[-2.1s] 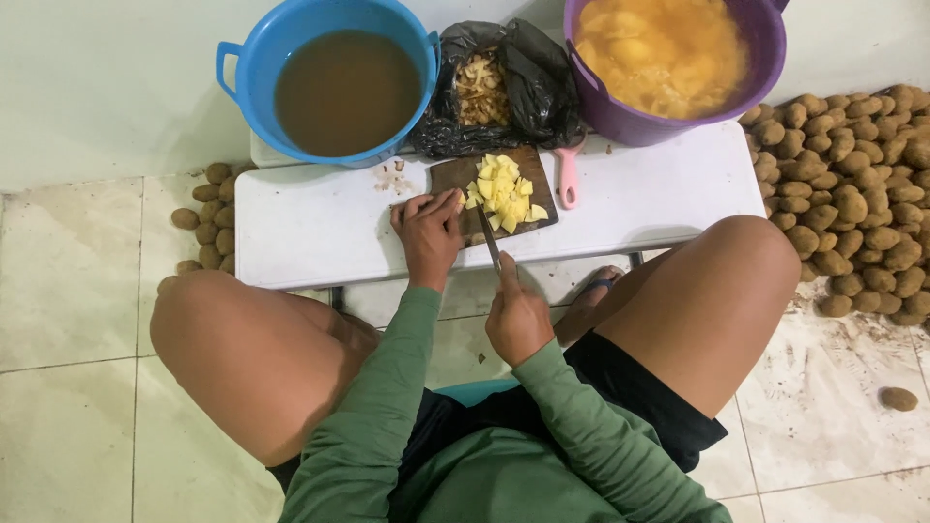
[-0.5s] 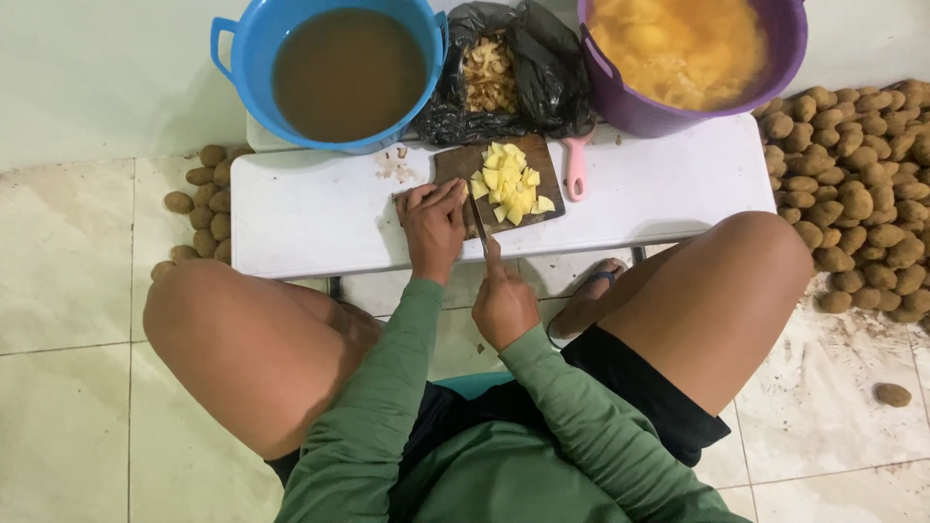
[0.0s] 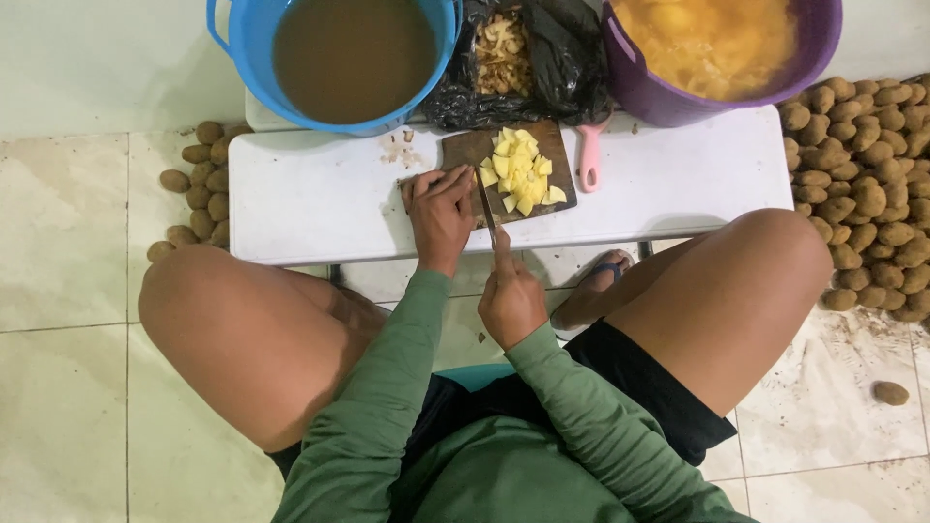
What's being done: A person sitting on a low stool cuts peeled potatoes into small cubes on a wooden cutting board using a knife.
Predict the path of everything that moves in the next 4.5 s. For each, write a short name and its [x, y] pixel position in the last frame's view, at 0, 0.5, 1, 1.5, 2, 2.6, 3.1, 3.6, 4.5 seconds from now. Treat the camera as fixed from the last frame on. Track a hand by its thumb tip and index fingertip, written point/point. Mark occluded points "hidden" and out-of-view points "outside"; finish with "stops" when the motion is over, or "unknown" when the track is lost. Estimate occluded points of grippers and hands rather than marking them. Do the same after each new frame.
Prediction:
kitchen knife: [488, 219] [479, 200] [491, 232] [488, 221] [479, 202] [494, 228] [482, 210] [485, 219] [479, 212]
right hand: [496, 275]/[499, 230] [486, 261]/[492, 214] [504, 291]/[505, 247] [497, 276]/[496, 230] [483, 261]/[488, 213] [504, 286]/[505, 238] [487, 277]/[490, 231] [493, 282]/[497, 233] [485, 276]/[490, 228]

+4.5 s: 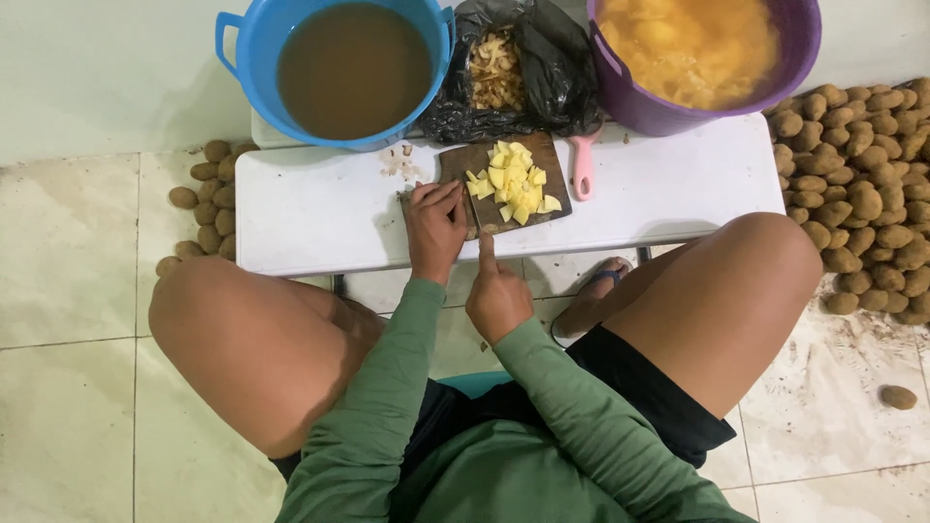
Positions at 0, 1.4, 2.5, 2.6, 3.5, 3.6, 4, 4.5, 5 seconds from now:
kitchen knife: [477, 221] [477, 223] [480, 229] [479, 229] [473, 223] [470, 215] [484, 240] [479, 232] [470, 222]
right hand: [483, 283]/[487, 236] [487, 285]/[488, 236] [494, 287]/[493, 242] [492, 285]/[489, 241] [482, 280]/[485, 233] [478, 273]/[482, 226] [503, 298]/[497, 256] [493, 286]/[490, 241] [477, 278]/[481, 229]

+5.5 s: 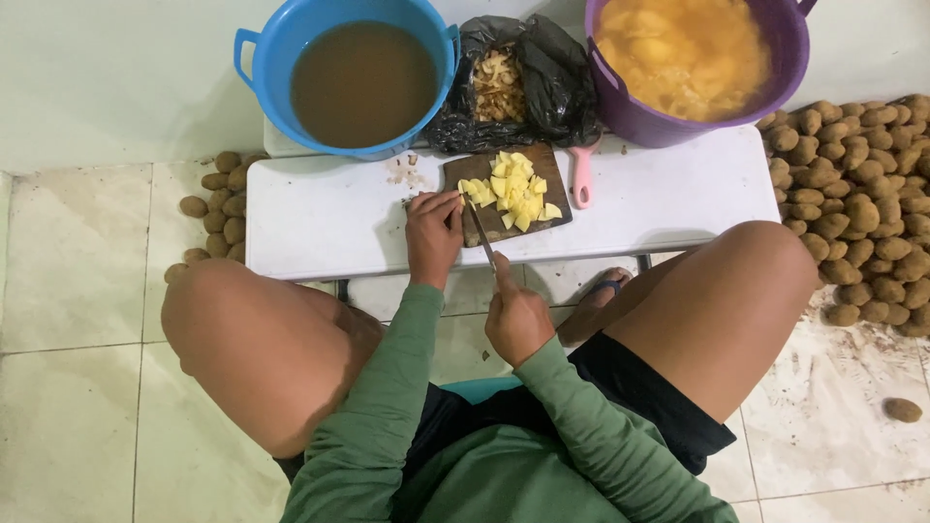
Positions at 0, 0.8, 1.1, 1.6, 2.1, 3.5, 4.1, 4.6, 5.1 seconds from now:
kitchen knife: [484, 243] [496, 237] [497, 237] [484, 238] [481, 237] [492, 264] [487, 232] [503, 244] [540, 276]
left hand: [459, 204]/[459, 199] [461, 205]/[461, 204] [467, 210]/[470, 200] [453, 207]/[453, 206] [455, 206]/[458, 206] [455, 212]/[458, 209] [449, 236]/[439, 200] [446, 239]/[436, 210] [452, 245]/[437, 219]
right hand: [501, 298]/[499, 253] [510, 282]/[508, 241] [512, 284]/[508, 242] [500, 285]/[498, 243] [493, 288]/[489, 244] [512, 305]/[508, 264] [499, 276]/[495, 234] [508, 270]/[509, 233] [536, 289]/[544, 245]

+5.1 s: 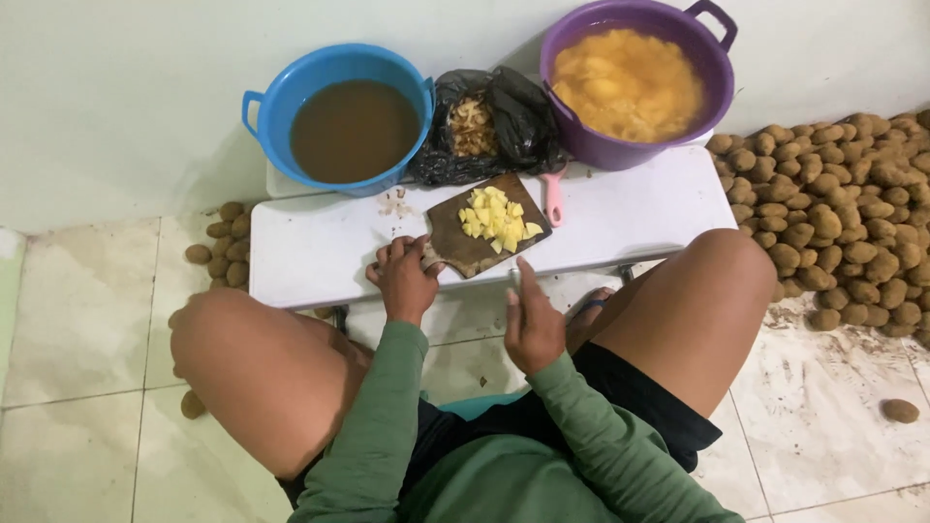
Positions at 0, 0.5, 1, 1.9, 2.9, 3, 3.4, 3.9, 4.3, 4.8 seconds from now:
kitchen knife: [513, 279] [489, 284] [528, 291] [664, 161] [622, 97] [621, 95] [636, 87] [652, 90] [670, 100] [650, 82]
wooden cutting board: [487, 224] [486, 222] [487, 225] [561, 106] [619, 77] [620, 74] [625, 70] [623, 70] [621, 79] [610, 72]
pile of chopped potato pieces: [496, 218] [495, 217] [498, 222] [576, 97] [632, 73] [632, 71] [640, 71] [656, 72] [668, 89] [673, 74]
left hand: [438, 265]/[423, 243] [438, 264]/[426, 237] [466, 276]/[434, 258] [530, 175]/[490, 155] [589, 109]/[566, 107] [591, 102]/[570, 102] [596, 89]/[578, 91] [593, 89]/[569, 86] [578, 105]/[556, 95] [575, 99]/[549, 84]
right hand: [511, 291]/[515, 251] [500, 322]/[506, 305] [523, 302]/[543, 323] [659, 200]/[664, 160] [648, 137]/[639, 110] [647, 135]/[640, 104] [654, 125]/[651, 94] [664, 127]/[662, 91] [682, 131]/[687, 106] [662, 130]/[656, 96]

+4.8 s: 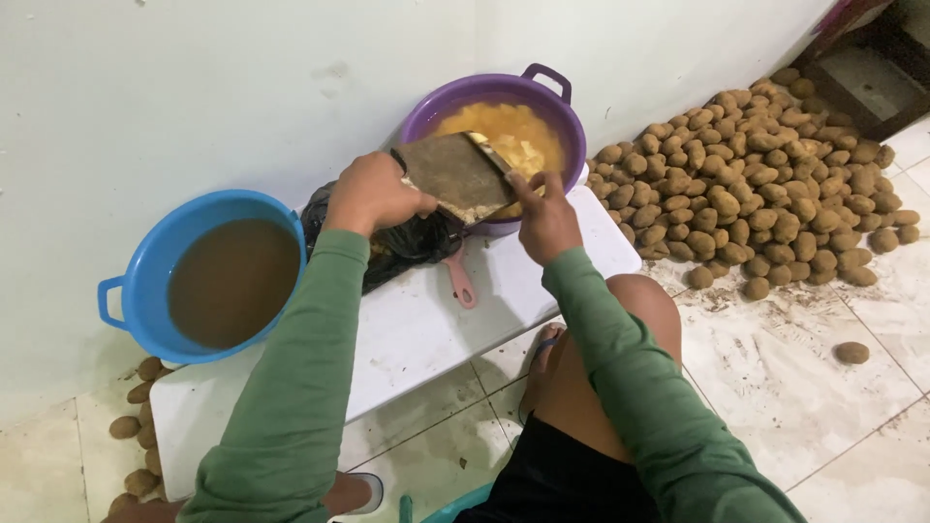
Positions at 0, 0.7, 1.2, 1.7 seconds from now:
kitchen knife: [501, 166] [536, 157] [509, 184] [520, 197]
wooden cutting board: [456, 174] [387, 330] [382, 330] [391, 341]
left hand: [427, 214]/[402, 200] [329, 399]/[329, 369] [342, 386]/[328, 363] [339, 398]/[330, 361]
right hand: [528, 204]/[511, 176] [564, 204]/[565, 168] [537, 221]/[537, 184] [538, 236]/[540, 212]

